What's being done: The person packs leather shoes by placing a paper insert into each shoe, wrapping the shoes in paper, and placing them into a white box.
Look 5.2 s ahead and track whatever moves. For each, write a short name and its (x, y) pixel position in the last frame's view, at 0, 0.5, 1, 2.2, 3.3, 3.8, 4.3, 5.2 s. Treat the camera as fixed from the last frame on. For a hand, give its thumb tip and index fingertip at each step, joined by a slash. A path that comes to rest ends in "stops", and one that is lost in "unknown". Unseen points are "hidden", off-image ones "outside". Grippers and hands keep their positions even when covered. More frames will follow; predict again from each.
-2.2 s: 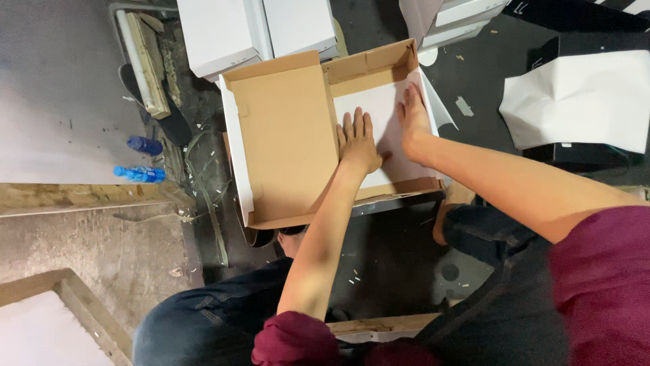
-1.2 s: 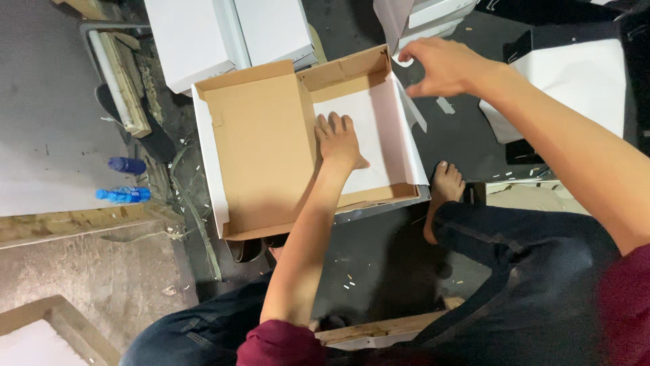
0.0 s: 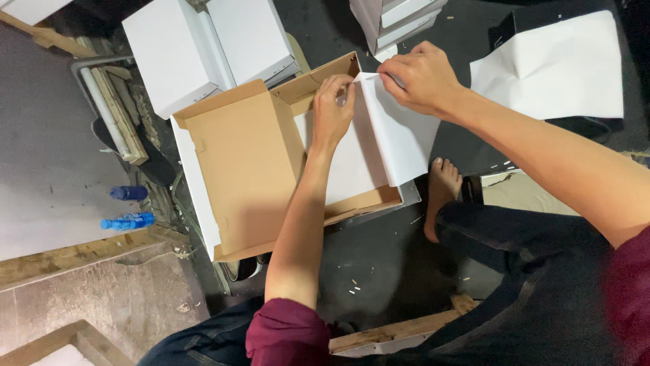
white cardboard shoebox: (288, 157) (288, 157) (288, 157) (288, 157) (288, 157) (288, 157) (288, 157) (298, 142)
white wrapping paper sheet: (381, 137) (389, 139) (381, 140) (360, 156) (360, 136) (357, 140) (357, 135) (382, 111)
left hand: (351, 87)/(355, 86) (345, 83)/(343, 94) (351, 75)/(352, 89) (342, 113)/(336, 98) (343, 169)/(324, 126) (365, 166)/(337, 124) (371, 164)/(337, 124) (222, 215)/(218, 208)
right hand: (382, 75)/(383, 75) (391, 72)/(391, 80) (390, 64)/(389, 72) (353, 110)/(385, 109) (393, 183)/(368, 141) (360, 168)/(342, 119) (364, 165)/(344, 124) (261, 275)/(284, 229)

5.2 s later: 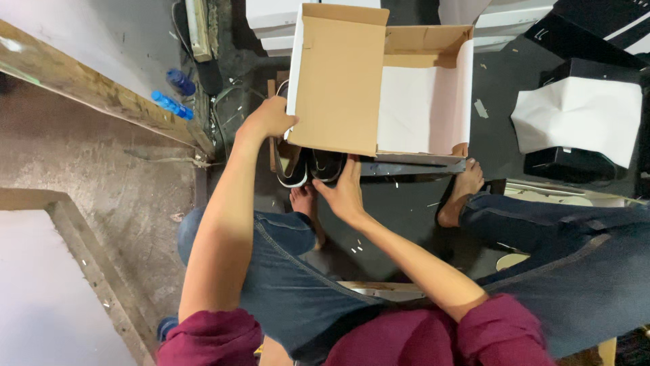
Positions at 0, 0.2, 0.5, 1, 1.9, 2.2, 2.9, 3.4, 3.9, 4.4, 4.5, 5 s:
white cardboard shoebox: (381, 86) (384, 85) (384, 84) (382, 81) (394, 81) stops
white wrapping paper sheet: (424, 107) (424, 107) (424, 107) (424, 107) (424, 107) (424, 107) (424, 107) (442, 106) (431, 86) (402, 88) stops
black leather shoe with white sole: (325, 165) (323, 160) (339, 172) (450, 203) (443, 78) (444, 88) (445, 92) (449, 90) (445, 72) hidden hidden hidden
left hand: (297, 120)/(289, 116) (300, 110)/(292, 107) (296, 111)/(290, 116) (315, 104)/(285, 81) (453, 92)/(433, 85) (455, 97)/(420, 101) (457, 96)/(413, 100) (453, 124)/(419, 110) (448, 138)/(430, 121) (433, 147)/(424, 142) (434, 146)/(424, 143) (434, 148)/(420, 146)
right hand: (316, 184)/(350, 151) (308, 174)/(342, 152) (331, 195)/(357, 163) (467, 192)/(482, 147) outside (526, 46)/(527, 38) (486, 125)/(488, 138) (488, 122)/(477, 125) (442, 129)/(438, 111) (432, 122)/(426, 109) (438, 118)/(434, 101) (428, 127)/(423, 113)

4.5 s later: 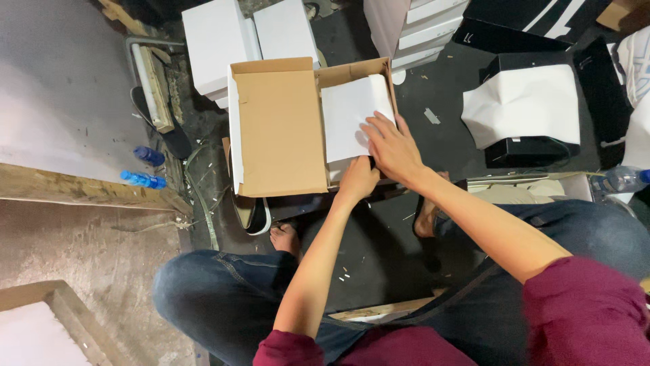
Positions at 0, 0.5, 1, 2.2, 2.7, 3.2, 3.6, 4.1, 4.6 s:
white wrapping paper sheet: (356, 114) (357, 115) (363, 121) (368, 112) (369, 111) (371, 113) (372, 112) (370, 108) (366, 110)
black leather shoe with white sole: (253, 215) (253, 215) (253, 215) (253, 215) (253, 215) (253, 215) (246, 193) (250, 185) (173, 199)
left hand: (377, 168)/(370, 165) (375, 170)/(365, 170) (279, 215)/(274, 212) (347, 162)/(338, 134) (343, 159)/(340, 137) (331, 164)/(323, 130) (236, 222)/(253, 224) (247, 217)/(263, 213) (212, 236)/(170, 240)
right hand: (370, 143)/(362, 128) (365, 152)/(359, 139) (370, 158)/(359, 140) (366, 146)/(366, 130) (349, 138)/(365, 129) (357, 131)/(363, 129) stops

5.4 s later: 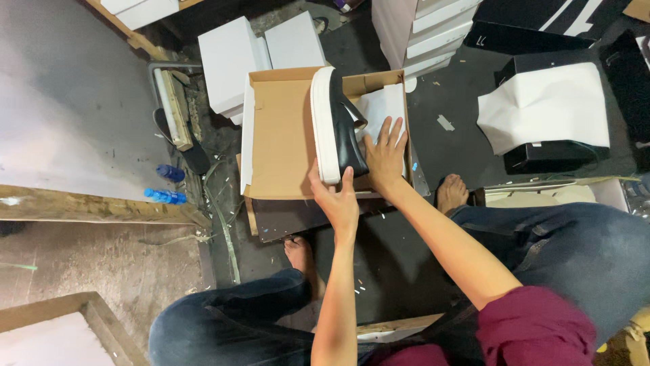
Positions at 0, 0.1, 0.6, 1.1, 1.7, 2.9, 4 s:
white cardboard shoebox: (327, 134) (327, 134) (327, 134) (327, 134) (327, 134) (327, 134) (364, 129)
black leather shoe with white sole: (336, 126) (338, 126) (345, 131) (346, 120) (346, 121) (352, 123) hidden
left hand: (352, 167)/(318, 157) (353, 168)/(321, 157) (351, 162)/(323, 155) (364, 123)/(348, 98) (364, 132)/(350, 105) (360, 122)/(346, 97) (383, 207)/(384, 187)
right hand: (368, 143)/(371, 141) (367, 141)/(371, 141) (372, 148)/(369, 141) (375, 150)/(367, 136) (374, 149)/(366, 134) (373, 136)/(374, 112) (403, 143)/(403, 139)

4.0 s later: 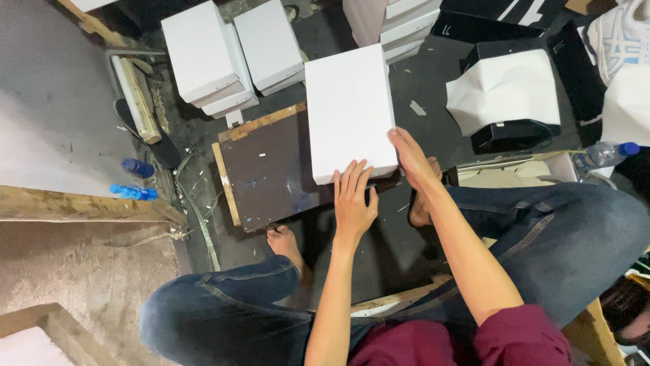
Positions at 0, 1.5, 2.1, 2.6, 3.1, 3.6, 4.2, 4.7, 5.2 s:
white cardboard shoebox: (350, 114) (350, 120) (353, 135) (400, 99) outside hidden hidden hidden hidden
left hand: (372, 189)/(372, 169) (327, 178)/(313, 168) (348, 197)/(333, 181) (331, 196)/(311, 186) (333, 198)/(311, 189) (337, 201)/(314, 191) (337, 200)/(315, 191) (335, 198)/(316, 193) (331, 200)/(317, 195)
right hand: (389, 126)/(386, 124) (394, 180)/(403, 184) (375, 173)/(409, 181) (434, 146)/(423, 154) outside outside unknown

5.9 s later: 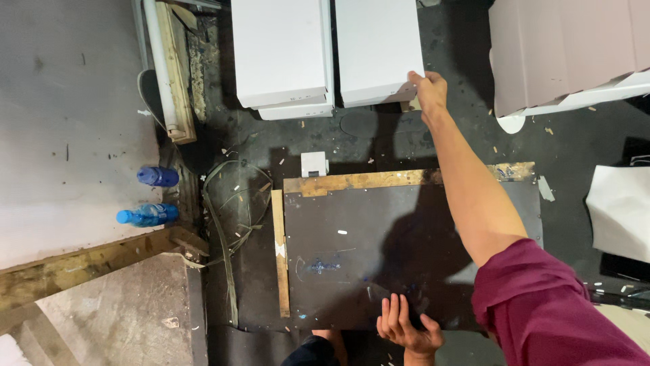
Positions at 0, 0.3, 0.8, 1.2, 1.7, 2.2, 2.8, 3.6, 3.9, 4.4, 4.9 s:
white cardboard shoebox: (379, 49) (377, 48) (373, 46) (375, 49) (379, 42) (494, 88) (539, 257) (466, 253) (468, 249) (464, 251) (551, 296)
black leather shoe with white sole: hidden hidden hidden hidden hidden hidden hidden (530, 336) (495, 263) (572, 353) outside
left hand: (423, 315)/(403, 298) (423, 316)/(403, 299) (422, 317)/(403, 299) (419, 317)/(401, 300) (425, 316)/(407, 298) (425, 310)/(409, 293) (475, 358)/(449, 326) (446, 350)/(438, 322) (453, 347)/(442, 314) (464, 353)/(445, 317) outside/(481, 351)
right hand: (410, 73)/(417, 74) (406, 83)/(417, 87) (399, 77)/(397, 86) (400, 72)/(398, 84) (412, 66)/(408, 76) (565, 160)/(547, 152) (623, 331)/(609, 315) outside/(539, 349) (474, 325)/(515, 291) outside/(630, 358) outside

